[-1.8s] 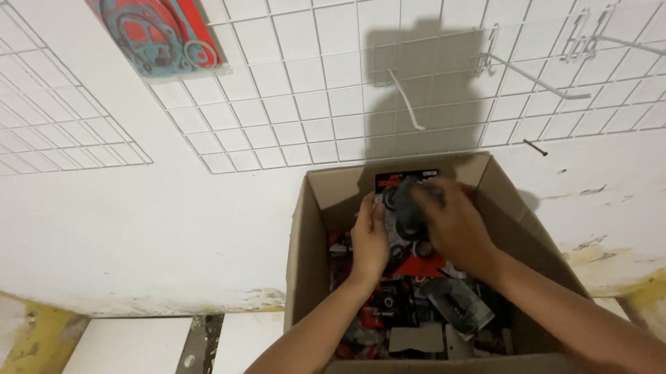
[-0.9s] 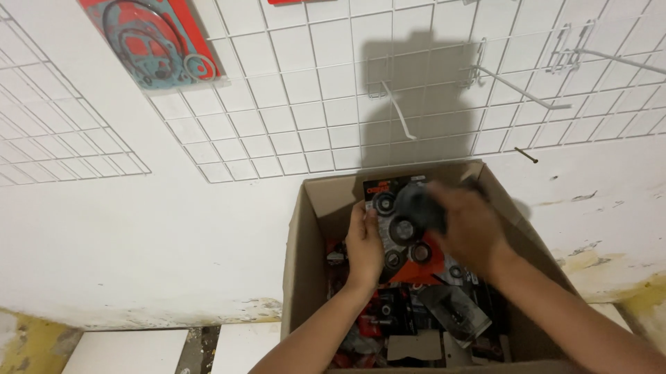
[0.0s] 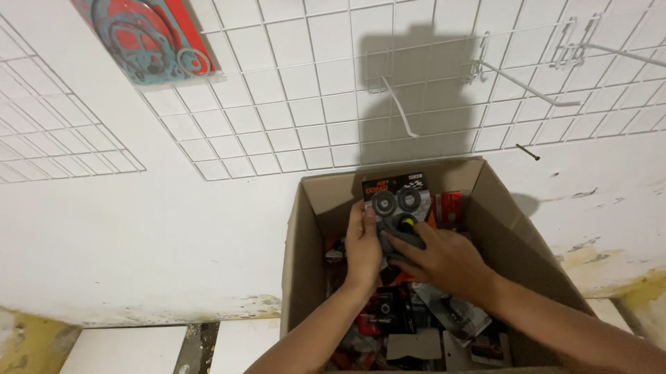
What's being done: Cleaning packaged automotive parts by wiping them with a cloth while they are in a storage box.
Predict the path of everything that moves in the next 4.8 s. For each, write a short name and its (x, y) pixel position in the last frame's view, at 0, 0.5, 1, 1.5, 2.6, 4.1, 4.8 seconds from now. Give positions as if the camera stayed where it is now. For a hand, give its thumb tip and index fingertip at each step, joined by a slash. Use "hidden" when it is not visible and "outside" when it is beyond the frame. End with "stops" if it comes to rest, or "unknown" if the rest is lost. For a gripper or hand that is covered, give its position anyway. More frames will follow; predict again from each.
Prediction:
black and orange carded pack of round seals: (400, 213) (414, 241) (404, 228) (402, 229) (403, 215) (396, 227) (384, 216)
grey cloth with yellow trim: (401, 237) (414, 201) (440, 184) (430, 189) (396, 236) (414, 199) (413, 213)
left hand: (368, 211)/(375, 199) (382, 218)/(389, 204) (372, 212)/(377, 198) (370, 209)/(377, 195) (371, 203)/(380, 191) (361, 202)/(373, 190) (351, 197)/(363, 195)
right hand: (400, 256)/(391, 237) (429, 214)/(414, 204) (438, 200)/(433, 186) (433, 202)/(426, 189) (395, 258)/(397, 253) (428, 213)/(424, 211) (412, 229)/(410, 213)

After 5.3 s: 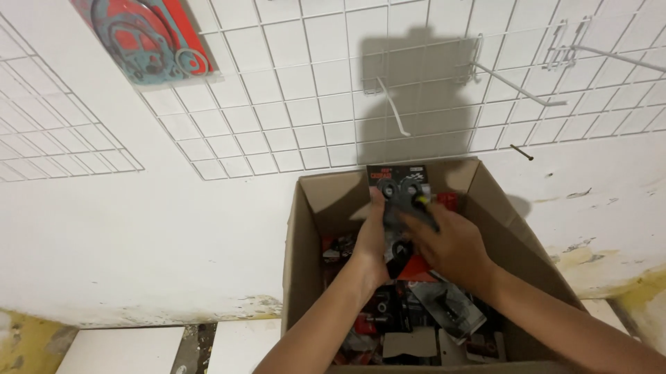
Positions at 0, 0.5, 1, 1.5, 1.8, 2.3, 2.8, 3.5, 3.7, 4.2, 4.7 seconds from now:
black and orange carded pack of round seals: (401, 197) (413, 194) (401, 189) (396, 188) (399, 189) (406, 230) (413, 234) (389, 247) (403, 206) (400, 211) (396, 225)
grey cloth with yellow trim: (406, 213) (407, 209) (403, 217) (399, 212) (401, 219) (414, 189) (445, 186) (404, 198) (379, 242) (373, 256) (387, 235)
left hand: (371, 173)/(400, 204) (381, 181)/(413, 207) (376, 198)/(405, 204) (372, 201)/(410, 201) (379, 205)/(409, 206) (387, 199)/(404, 201) (382, 206)/(368, 187) (358, 195)/(400, 196) (368, 195)/(395, 210) (362, 204)/(408, 195) (373, 200)/(411, 203)
right hand: (412, 231)/(398, 212) (405, 234)/(401, 209) (391, 247)/(393, 198) (401, 231)/(395, 190) (394, 243)/(396, 198) (411, 212)/(419, 171) (449, 184)/(426, 206) (398, 224)/(406, 172) (375, 293)/(374, 236) (379, 294)/(357, 257) (394, 263)/(379, 230)

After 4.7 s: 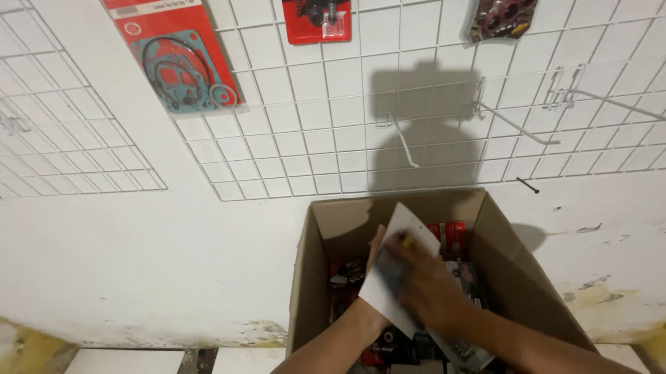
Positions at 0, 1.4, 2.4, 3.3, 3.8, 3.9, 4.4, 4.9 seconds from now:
black and orange carded pack of round seals: (402, 255) (394, 291) (416, 277) (405, 241) (441, 230) (427, 281) (417, 264) (415, 258)
grey cloth with yellow trim: (393, 264) (405, 239) (424, 244) (469, 204) (404, 238) (410, 227) (433, 219) (428, 222)
left hand: (379, 230)/(416, 233) (384, 232)/(417, 239) (404, 246)/(404, 218) (375, 227)/(378, 214) (422, 256)/(421, 222) (419, 263)/(422, 227) (406, 237)/(399, 230) (399, 232)/(395, 223)
right hand: (400, 292)/(385, 259) (408, 261)/(399, 230) (429, 245)/(416, 242) (448, 210)/(466, 216) (413, 264)/(398, 230) (416, 253)/(407, 216) (431, 232)/(434, 200) (429, 235)/(429, 196)

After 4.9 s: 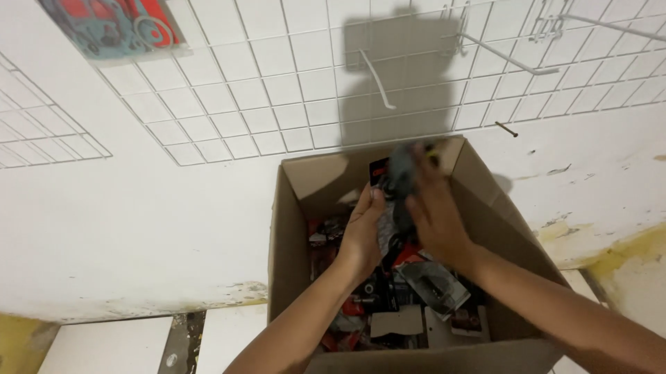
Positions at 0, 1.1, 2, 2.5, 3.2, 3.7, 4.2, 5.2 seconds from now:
black and orange carded pack of round seals: (393, 218) (382, 180) (385, 200) (376, 202) (369, 188) (379, 211) (366, 196) (406, 223)
grey cloth with yellow trim: (406, 181) (376, 208) (380, 203) (398, 187) (371, 212) (386, 194) (379, 204) (421, 175)
left hand: (375, 192)/(372, 182) (353, 174)/(375, 169) (352, 178)/(375, 180) (337, 181)/(358, 171) (326, 185)/(358, 174) (348, 184)/(366, 183) (328, 177)/(334, 178) (383, 189)/(386, 188)
right hand: (407, 194)/(408, 151) (374, 232)/(368, 206) (384, 223)/(381, 197) (406, 210)/(400, 182) (385, 229)/(371, 201) (394, 212)/(384, 180) (395, 223)/(383, 201) (418, 175)/(423, 148)

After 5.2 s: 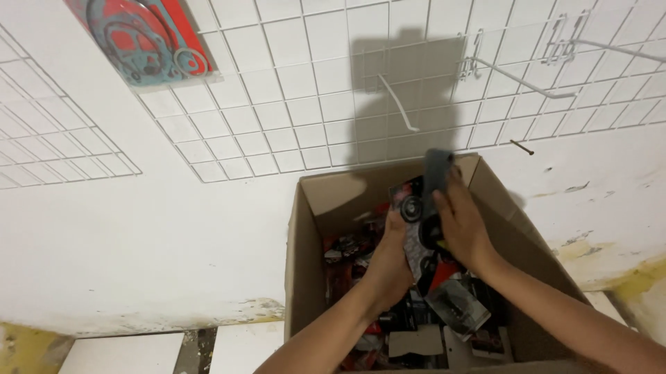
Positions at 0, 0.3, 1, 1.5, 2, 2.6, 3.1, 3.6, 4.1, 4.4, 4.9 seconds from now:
black and orange carded pack of round seals: (423, 235) (417, 239) (414, 233) (409, 234) (413, 236) (396, 212) (407, 215) (386, 205) (412, 210) (379, 221) (381, 233)
grey cloth with yellow trim: (436, 187) (421, 189) (408, 196) (420, 189) (409, 190) (418, 199) (444, 206) (418, 211) (396, 249) (396, 273) (427, 221)
left hand: (400, 201)/(401, 200) (389, 216)/(399, 215) (384, 210)/(390, 208) (384, 207)/(408, 199) (392, 213)/(397, 205) (362, 186)/(378, 185) (365, 181)/(358, 184) (404, 188)/(368, 186) (369, 195)/(417, 217) (342, 209)/(369, 197) (343, 195)/(380, 204)
right hand: (433, 188)/(437, 161) (428, 205)/(425, 175) (417, 218)/(410, 187) (423, 210)/(426, 177) (411, 213)/(409, 182) (428, 222)/(418, 193) (422, 197)/(427, 179) (415, 217)/(413, 187) (409, 250)/(396, 211) (404, 291)/(396, 243) (411, 237)/(423, 206)

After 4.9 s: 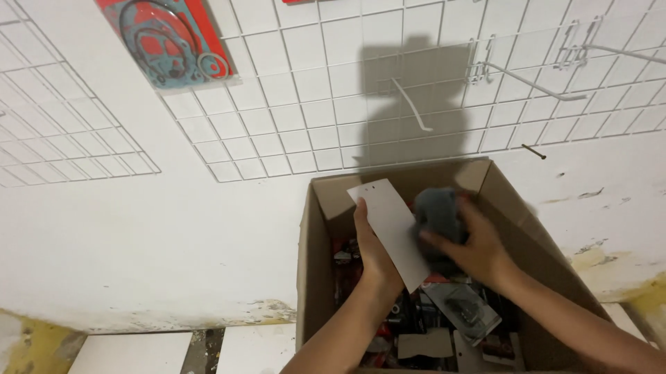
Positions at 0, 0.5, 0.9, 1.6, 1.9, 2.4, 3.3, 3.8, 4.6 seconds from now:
black and orange carded pack of round seals: (393, 233) (401, 233) (395, 220) (417, 251) (422, 249) (424, 250) (410, 235) (383, 223) (418, 242)
grey cloth with yellow trim: (438, 222) (447, 226) (393, 251) (413, 210) (426, 193) (423, 196) (416, 207) (404, 224) (432, 196)
left hand: (357, 195)/(392, 204) (370, 203)/(417, 202) (366, 201)/(401, 203) (387, 206)/(430, 206) (379, 200)/(423, 209) (381, 204)/(426, 217) (366, 200)/(409, 197) (334, 201)/(377, 191) (377, 201)/(421, 211)
right hand: (422, 238)/(435, 208) (432, 241)/(435, 216) (407, 272)/(392, 238) (422, 235)/(418, 207) (433, 208)/(429, 187) (428, 210)/(424, 193) (426, 221)/(425, 205) (412, 243)/(411, 225) (437, 204)/(435, 186)

